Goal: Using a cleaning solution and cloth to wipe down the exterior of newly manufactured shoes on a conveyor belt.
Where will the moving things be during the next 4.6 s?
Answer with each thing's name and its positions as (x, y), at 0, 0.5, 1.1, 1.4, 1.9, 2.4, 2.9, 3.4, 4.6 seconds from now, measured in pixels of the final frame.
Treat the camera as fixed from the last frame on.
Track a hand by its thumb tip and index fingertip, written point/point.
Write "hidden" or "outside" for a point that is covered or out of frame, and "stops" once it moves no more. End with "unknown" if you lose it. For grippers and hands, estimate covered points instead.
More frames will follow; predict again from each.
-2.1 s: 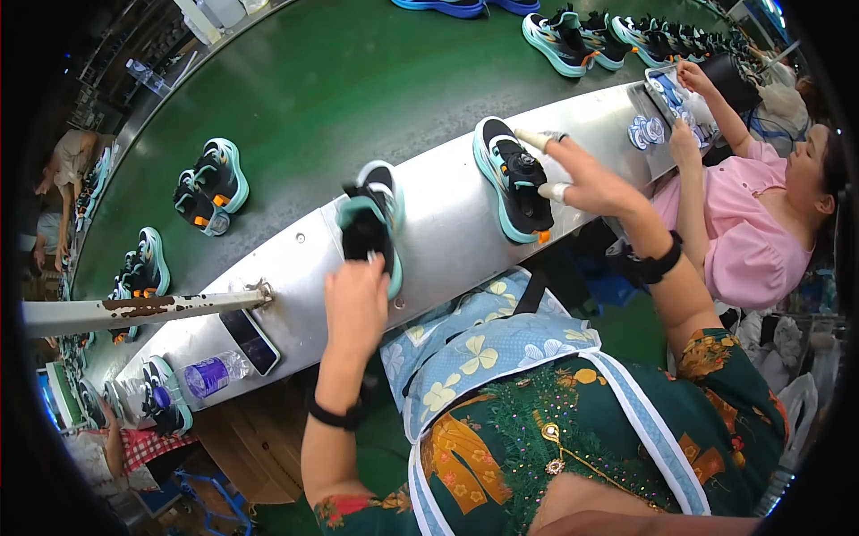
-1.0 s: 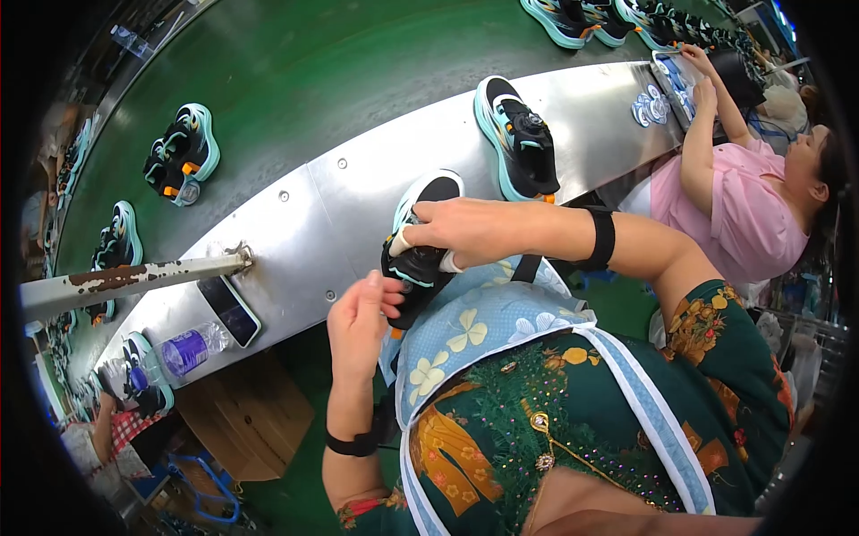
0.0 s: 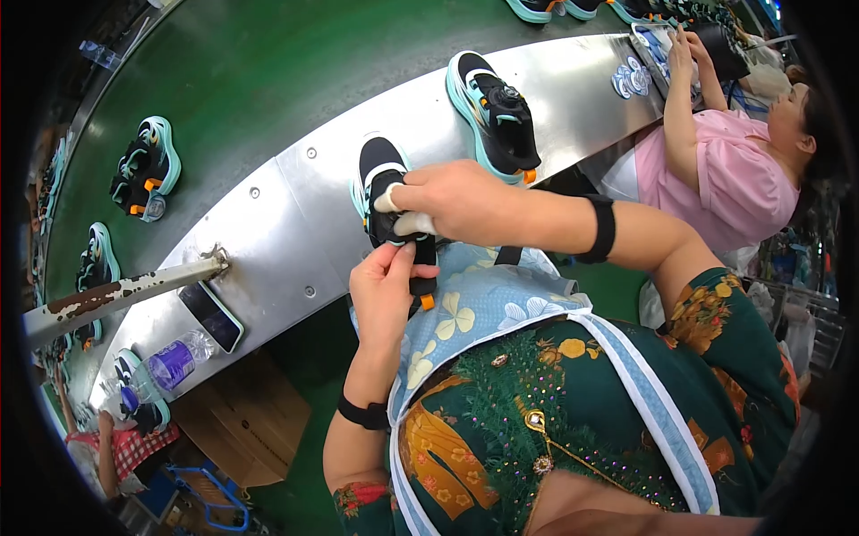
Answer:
black and mint sneaker: (392, 217) (390, 213) (397, 211) (399, 210) (400, 209) (405, 211) (410, 208) (416, 206) (462, 112)
left hand: (409, 246)/(422, 250) (405, 246)/(416, 254) (412, 241)/(425, 251) (415, 240)/(427, 252) (417, 237)/(429, 254) (409, 229)/(431, 244) (417, 226)/(435, 245) (429, 237)/(437, 245) (498, 176)/(513, 141)
right hand: (406, 233)/(395, 210) (405, 223)/(397, 196) (413, 220)/(404, 193) (406, 218)/(405, 195) (418, 217)/(402, 196) (414, 203)/(406, 185) (432, 218)/(404, 203) (471, 180)/(439, 151) (536, 134)/(533, 121)

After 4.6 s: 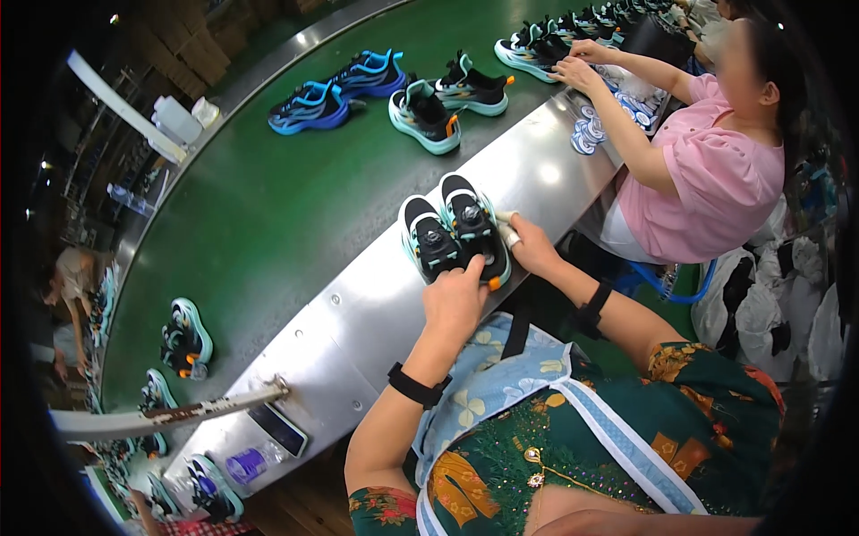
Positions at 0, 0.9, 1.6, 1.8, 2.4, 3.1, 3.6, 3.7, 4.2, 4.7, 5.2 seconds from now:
black and mint sneaker: (429, 240) (248, 273) stops
black and mint sneaker: (474, 228) (275, 234) stops
black and mint sneaker: (424, 117) (410, 115) (354, 293) (340, 316) (353, 316) stops
black and mint sneaker: (470, 88) (465, 79) (426, 284) (413, 311) (402, 320) (402, 333) (401, 330) (398, 331) (399, 319) (402, 316) (404, 313)
left hand: (472, 291)/(477, 255) (467, 142)/(467, 100) (400, 356)/(408, 336) (392, 373)/(391, 355) (433, 358)/(427, 346) (420, 345)/(430, 347) (431, 347)/(449, 345) (429, 346)/(447, 344) (436, 346)/(455, 343) stops
right hand: (506, 231)/(502, 218) (537, 214)/(532, 202) (539, 214)/(536, 205) (495, 253)/(489, 246) (438, 319)/(404, 321) (437, 328)/(401, 326) (426, 333)/(399, 321) (427, 332)/(404, 318) (430, 332)/(413, 314) (440, 332)/(425, 322) (431, 332)/(413, 316)

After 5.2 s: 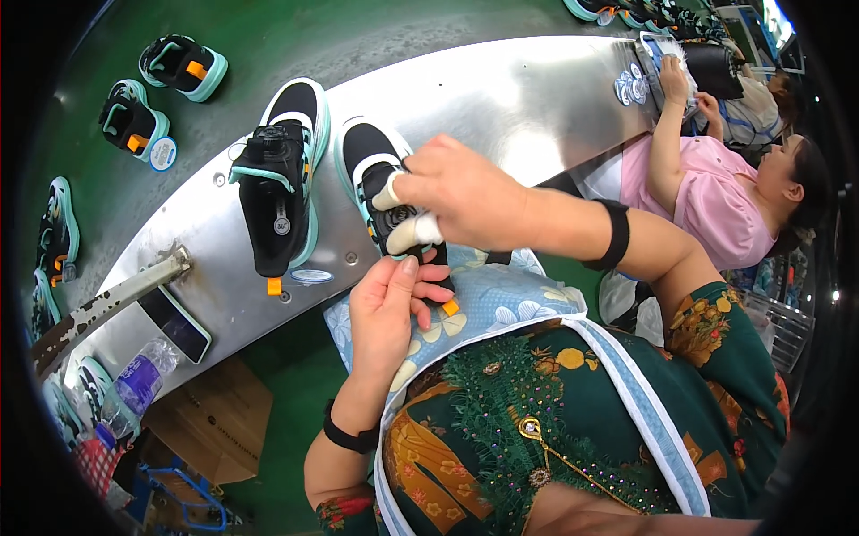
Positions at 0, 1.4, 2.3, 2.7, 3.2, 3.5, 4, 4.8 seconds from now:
black and mint sneaker: (282, 180) (282, 180) (343, 220) (342, 234) (350, 222) (353, 229) (360, 226) (368, 222)
black and mint sneaker: (387, 200) (393, 208) (477, 127) (488, 110) stops
left hand: (408, 257)/(430, 259) (425, 243)/(366, 184) (313, 236)/(311, 204) (299, 241)/(303, 232) (371, 251)/(380, 258) (369, 239)/(392, 257) (396, 263)/(403, 270) (395, 270)/(409, 275)
right hand: (404, 236)/(384, 206) (428, 230)/(383, 212) (513, 160)/(469, 98) (395, 239)/(336, 232) (381, 237)/(361, 209) (386, 237)/(366, 211) (393, 253)/(383, 222) (395, 252)/(366, 215)

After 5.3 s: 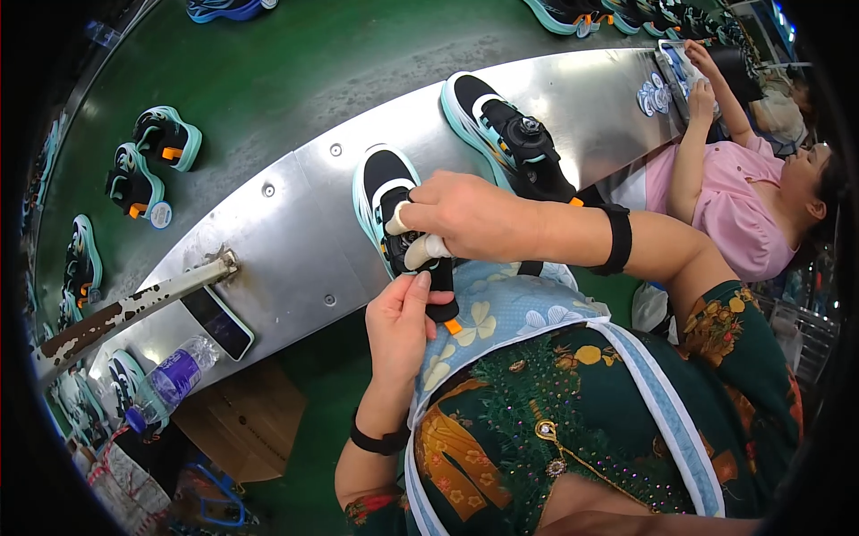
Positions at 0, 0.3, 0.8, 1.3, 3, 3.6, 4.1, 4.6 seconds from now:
black and mint sneaker: (401, 228) (402, 224) (412, 222) (425, 187) (200, 118) stops
black and mint sneaker: (510, 137) (510, 137) (510, 137) (472, 167) (261, 34) stops
black and mint sneaker: (557, 15) (557, 15) (557, 15) (557, 15) (399, 152) (411, 148) stops
black and mint sneaker: (589, 12) (589, 12) (589, 12) (589, 12) (589, 12) (486, 186) (501, 191) (512, 184)
left hand: (424, 273)/(440, 280) (427, 271)/(442, 277) (441, 271)/(441, 261) (485, 260)/(509, 218) (390, 199)/(359, 183) (508, 257)/(525, 245) (470, 221)/(482, 222) (521, 217)/(494, 232)
right hand: (423, 257)/(397, 233) (429, 254)/(399, 235) (433, 226)/(415, 198) (504, 179)/(495, 151) (512, 292)/(465, 253) (520, 196)/(469, 163) (542, 204)/(519, 185) (544, 210)/(509, 187)

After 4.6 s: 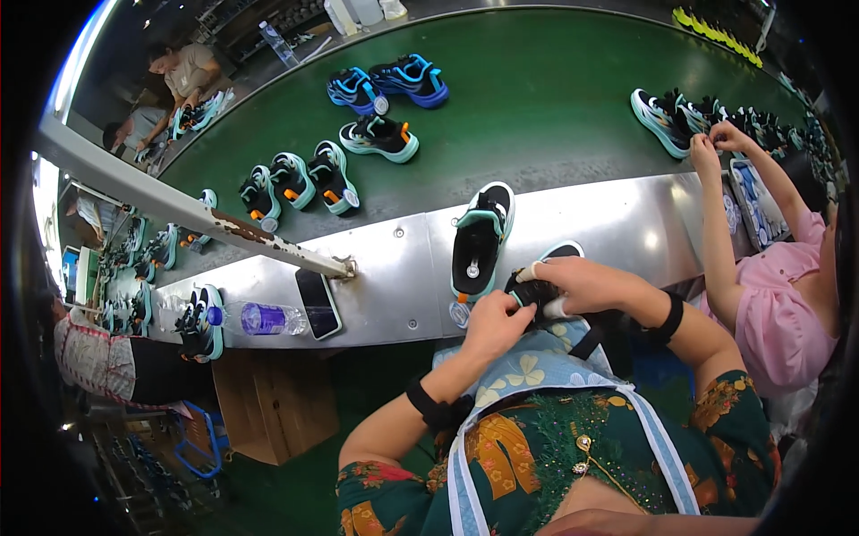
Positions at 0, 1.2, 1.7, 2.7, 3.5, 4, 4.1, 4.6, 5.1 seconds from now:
black and mint sneaker: (482, 241) (482, 241) (482, 241) (482, 241) (482, 241) (482, 241) (482, 241) (504, 248) (517, 284)
black and mint sneaker: (542, 283) (541, 284) (544, 281) (557, 281) (567, 280) (575, 282) (575, 283) (576, 277) (619, 236)
left hand: (533, 305)/(514, 315) (541, 319)/(531, 324) (543, 320)/(532, 328) (551, 314)/(551, 336) (563, 314)/(560, 335) (571, 316)/(569, 335) (567, 316)/(568, 330) (493, 258)/(491, 242) (495, 283)/(500, 273)
right hand: (552, 303)/(527, 280) (548, 309)/(547, 288) (551, 301)/(549, 279) (559, 297)/(553, 278) (578, 296)/(559, 275) (596, 301)/(574, 273) (603, 301)/(587, 261) (589, 302)/(567, 259) (550, 282)/(515, 254)

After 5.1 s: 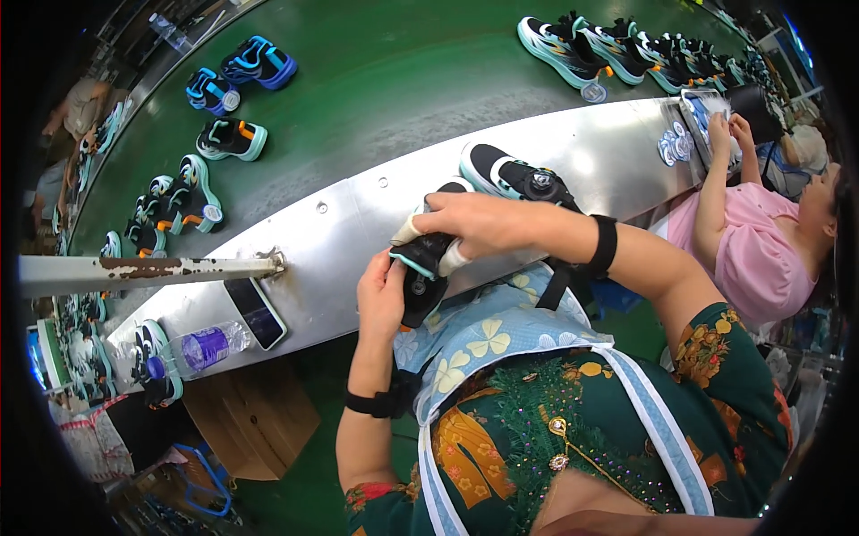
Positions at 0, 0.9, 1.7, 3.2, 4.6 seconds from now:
black and mint sneaker: (427, 255) (444, 241) (457, 239) (454, 239) (455, 253)
left hand: (400, 261)/(405, 248) (445, 271)/(435, 281) (464, 284)/(453, 290) (469, 282)/(457, 289) (468, 272)/(457, 245)
right hand: (457, 255)/(409, 232) (458, 242)/(438, 232) (469, 270)/(447, 242) (468, 273)/(455, 244) (472, 232)/(466, 195)

